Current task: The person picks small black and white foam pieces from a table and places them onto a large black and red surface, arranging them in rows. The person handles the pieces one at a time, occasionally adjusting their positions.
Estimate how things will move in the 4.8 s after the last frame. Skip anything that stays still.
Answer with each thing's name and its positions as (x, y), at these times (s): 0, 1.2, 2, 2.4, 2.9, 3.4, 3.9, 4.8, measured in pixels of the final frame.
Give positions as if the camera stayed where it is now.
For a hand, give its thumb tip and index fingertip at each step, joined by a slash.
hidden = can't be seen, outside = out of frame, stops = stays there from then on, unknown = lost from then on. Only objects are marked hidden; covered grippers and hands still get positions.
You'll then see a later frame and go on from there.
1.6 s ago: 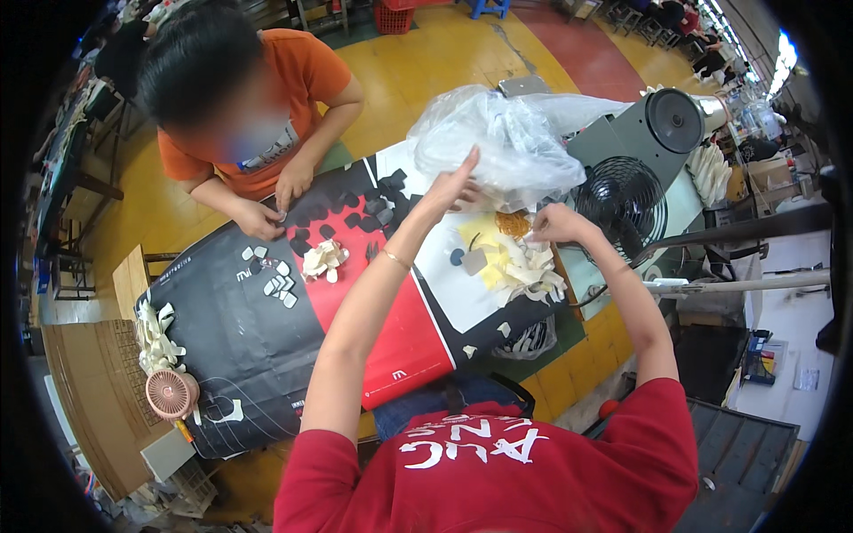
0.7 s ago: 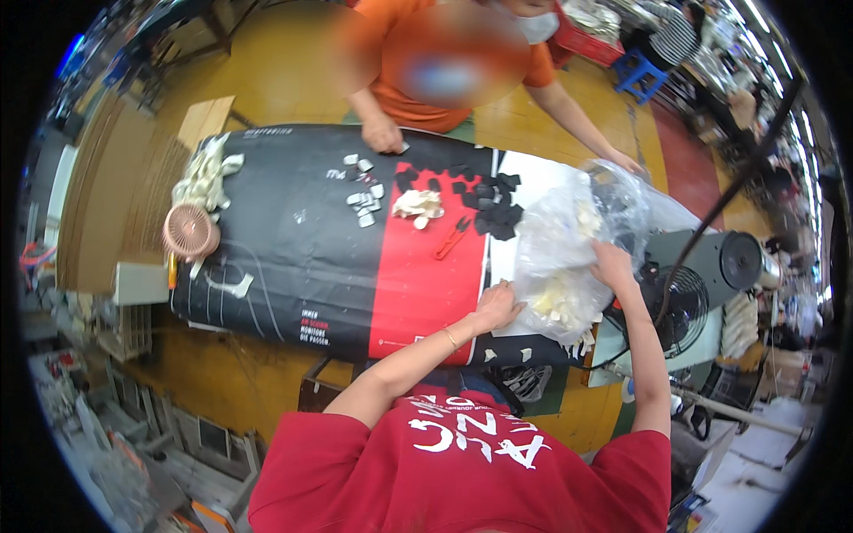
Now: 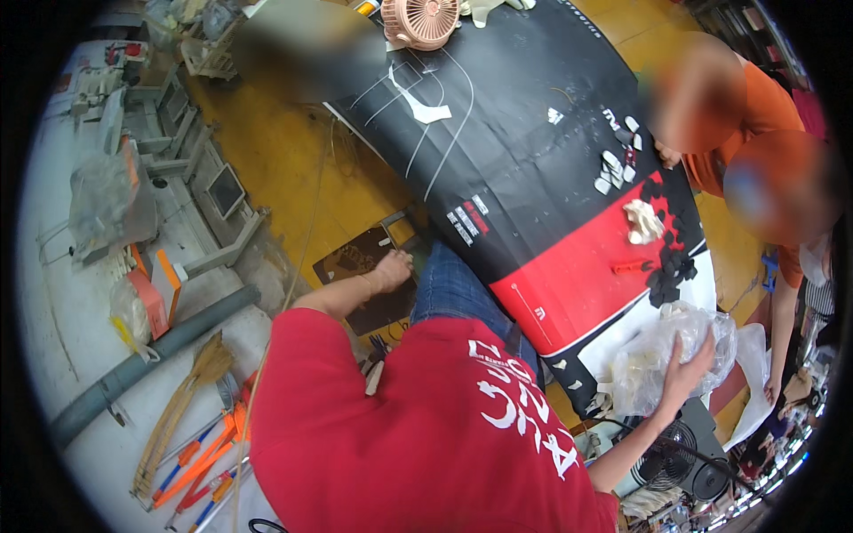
bunch of black foam pieces: (670, 273) (668, 273) (679, 267) (683, 262) (678, 284) (647, 312) (561, 241) (563, 225)
left hand: (393, 282)/(403, 269) (385, 218)/(390, 206) (376, 232)/(379, 226) (515, 227)/(573, 184) unknown
right hand: (674, 337)/(706, 326) (650, 268)/(679, 289) (669, 261)/(676, 276) (675, 260)/(679, 274) (678, 281)/(682, 283) (665, 306)/(661, 304) (572, 224)/(576, 219) (548, 237)/(584, 232)

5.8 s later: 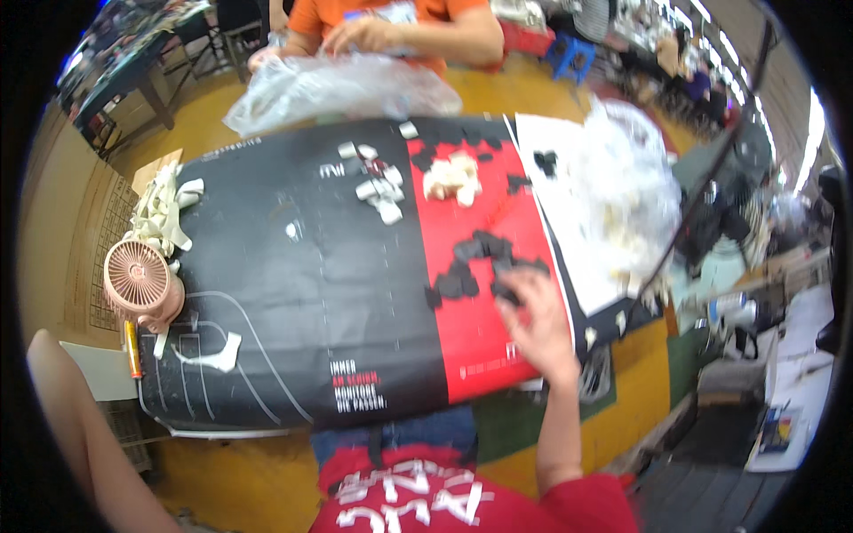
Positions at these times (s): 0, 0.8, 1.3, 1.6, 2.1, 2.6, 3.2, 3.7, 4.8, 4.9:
bunch of black foam pieces: (486, 270) (504, 258) stops
black foam piece: hidden hidden hidden hidden hidden hidden (337, 334) (348, 342) (370, 349) (346, 337)
left hand: (235, 416)/(343, 399) (381, 293)/(382, 268) (442, 292)/(434, 285) (448, 297)/(436, 289) (408, 314)/(401, 314) (357, 327)/(350, 322) (328, 325)/(336, 334) (341, 332)/(359, 334) (365, 339)/(369, 347) (350, 332)/(354, 342)
right hand: (502, 304)/(504, 273) (453, 298)/(462, 277) (457, 295)/(464, 274) (468, 280)/(473, 273) (497, 286)/(498, 284) (385, 294)/(399, 266) (400, 279)/(412, 248) (378, 322)/(379, 320) (401, 330)/(402, 308) (427, 317)/(431, 300)

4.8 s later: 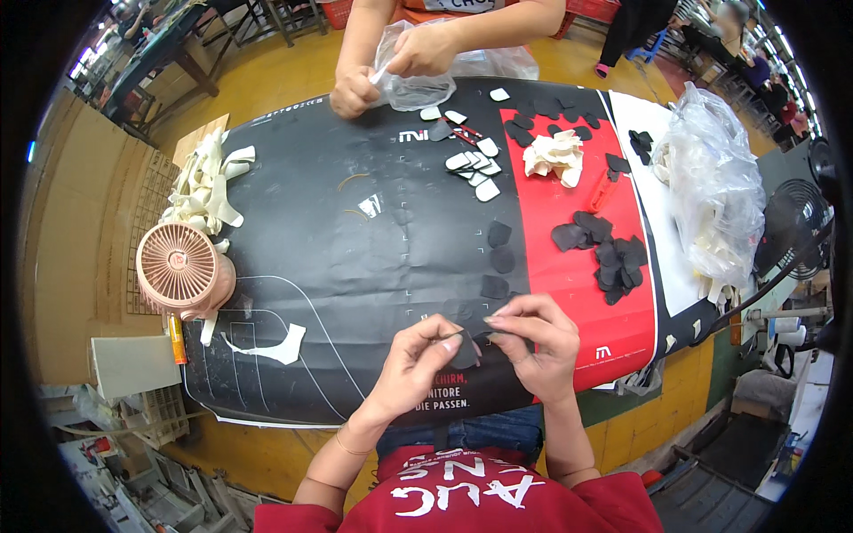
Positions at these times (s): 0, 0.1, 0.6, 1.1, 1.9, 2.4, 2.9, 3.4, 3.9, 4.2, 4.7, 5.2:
black foam piece: (462, 352) (436, 338) (411, 310) stops
black foam piece: hidden hidden (485, 329) (469, 332) (445, 332) (456, 351) (450, 340) (449, 331) (452, 329) (447, 327) (443, 319) (378, 331)
left hand: (455, 339)/(459, 347) (439, 331)/(442, 341) (445, 346)/(434, 328) (445, 336)/(464, 351) (435, 341)/(435, 337) (441, 365)/(442, 344) (443, 356)/(442, 342) (444, 355)/(447, 342) (452, 352)/(455, 340) (443, 341)/(443, 331) (438, 339)/(439, 327) (366, 320)/(375, 323)
right hand: (498, 330)/(502, 307) (529, 320)/(536, 301) (493, 334)/(499, 317) (453, 365)/(462, 348) (456, 340)/(472, 327) (458, 361)/(467, 343) (465, 350)/(464, 341) (463, 360)/(455, 343) (464, 351)/(464, 338) (457, 341)/(458, 334) (449, 340)/(450, 320) (518, 324)/(517, 325)

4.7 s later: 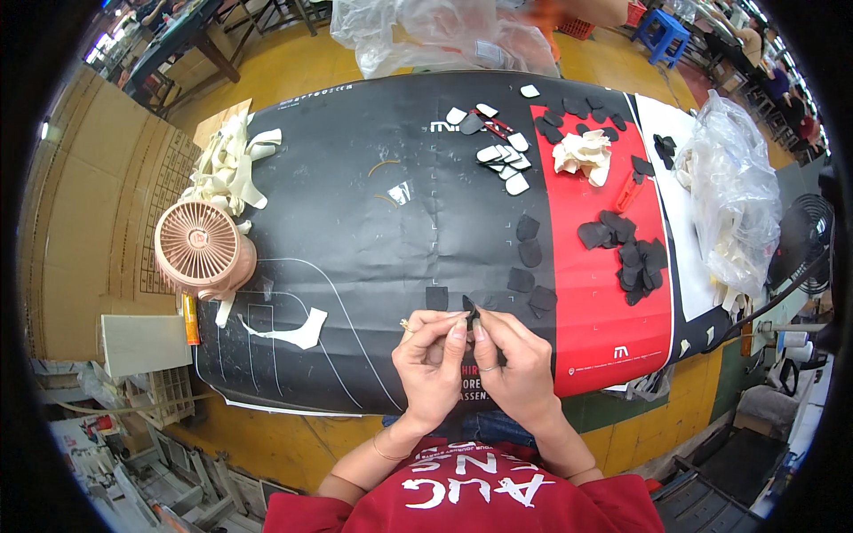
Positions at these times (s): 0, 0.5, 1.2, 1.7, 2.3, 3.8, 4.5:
black foam piece: (469, 309) (400, 319) (432, 259) stops
black foam piece: hidden (526, 328) (486, 332) stops
black foam piece: (541, 300) (550, 302) (561, 304) (548, 325) (531, 325) (585, 281) hidden
left hand: (462, 330)/(464, 317) (390, 307)/(398, 310) (432, 246)/(430, 236) (532, 335)/(529, 317) (518, 339)/(517, 335) (503, 351)/(498, 351) (470, 256)/(459, 245)
right hand: (474, 331)/(476, 310) (541, 319)/(540, 320) (566, 315)/(584, 289) (555, 316)/(560, 309) (531, 343)/(540, 320) (591, 295)/(591, 289) (533, 277)/(551, 267)

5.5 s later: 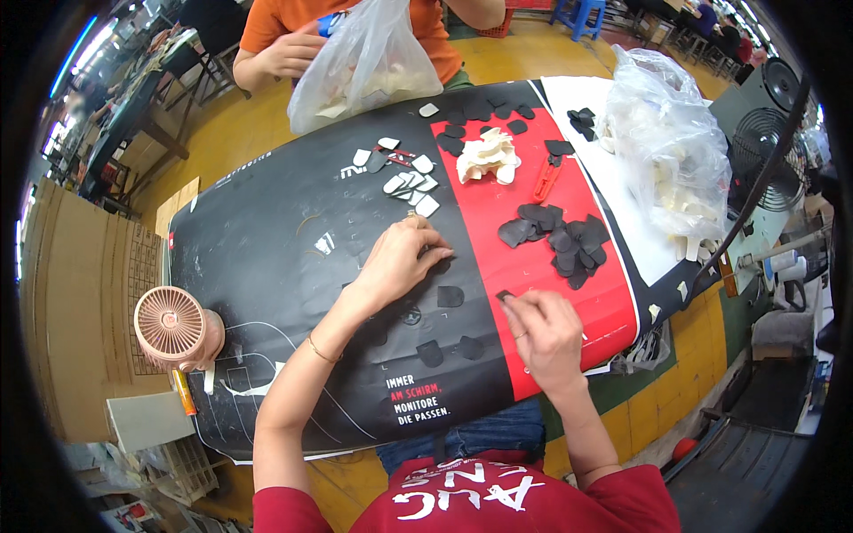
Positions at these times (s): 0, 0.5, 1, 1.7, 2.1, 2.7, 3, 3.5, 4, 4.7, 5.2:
bunch of black foam pieces: (564, 240) (564, 231) (534, 231) (593, 230) stops
black foam piece: hidden hidden hidden hidden hidden (536, 309) hidden hidden hidden (556, 313) (556, 313)
black foam piece: hidden hidden hidden (492, 291) (442, 332) (408, 313) (480, 354) (435, 321) (475, 334) (386, 360) (454, 378)
left hand: (445, 250)/(446, 245) (520, 242)/(512, 215) (499, 246)/(499, 239) (475, 284)/(483, 286) (435, 313)/(448, 321) (387, 304)/(410, 311) (468, 336)/(483, 344) (447, 313)/(443, 312) (481, 330)/(480, 328) (369, 354)/(393, 340) (449, 377)/(455, 367)
right hand: (503, 315)/(507, 301) (539, 265)/(546, 249) (523, 260)/(531, 226) (511, 290)/(516, 265) (457, 333)/(470, 309) (537, 317)/(549, 315) (525, 359)/(536, 354) (544, 355)/(553, 354) (528, 325)/(535, 313) (519, 349)/(521, 342) (487, 378)/(490, 341)

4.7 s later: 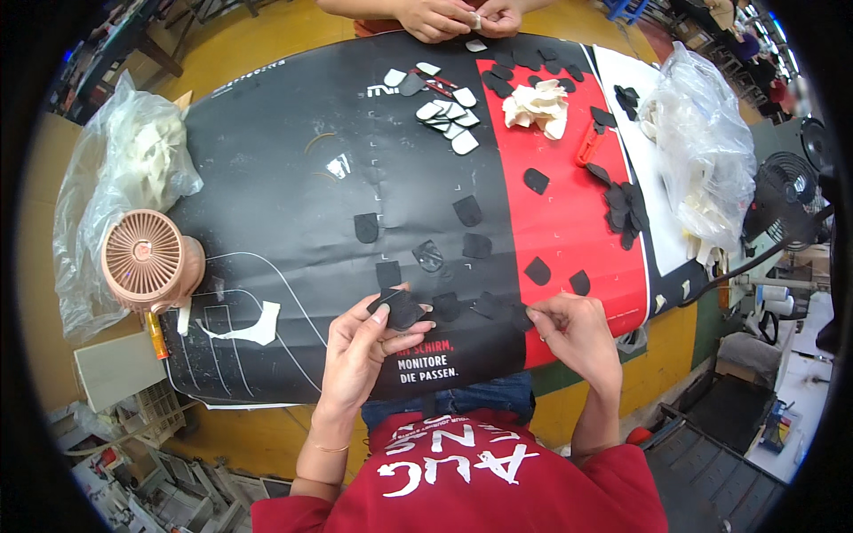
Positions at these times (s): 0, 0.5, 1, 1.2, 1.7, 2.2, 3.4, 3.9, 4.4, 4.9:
black foam piece: (445, 306) (445, 306) (445, 306) (445, 306) (445, 306) (445, 306) hidden (428, 327) (426, 328) (431, 341)
black foam piece: (397, 309) (471, 337) (456, 331) (466, 322) (448, 307) (352, 312) hidden (328, 312) stops
black foam piece: hidden hidden hidden hidden hidden (470, 278) (379, 319) (358, 296) stops
left hand: (380, 302)/(405, 286) (465, 336)/(470, 325) (448, 320)/(462, 318) (453, 322)/(462, 312) (445, 327)/(444, 315) (334, 314)/(342, 310) (336, 311)/(343, 297) (338, 313)/(323, 298) (434, 347)/(419, 326) (411, 344)/(414, 335)
right hand: (533, 313)/(536, 306) (505, 341)/(516, 302) (480, 339)/(484, 316) (481, 333)/(487, 316) (454, 333)/(457, 311) (478, 290)/(478, 275) (395, 308)/(396, 302) (431, 343)/(427, 318) (443, 335)/(439, 327) (437, 348)/(444, 336)

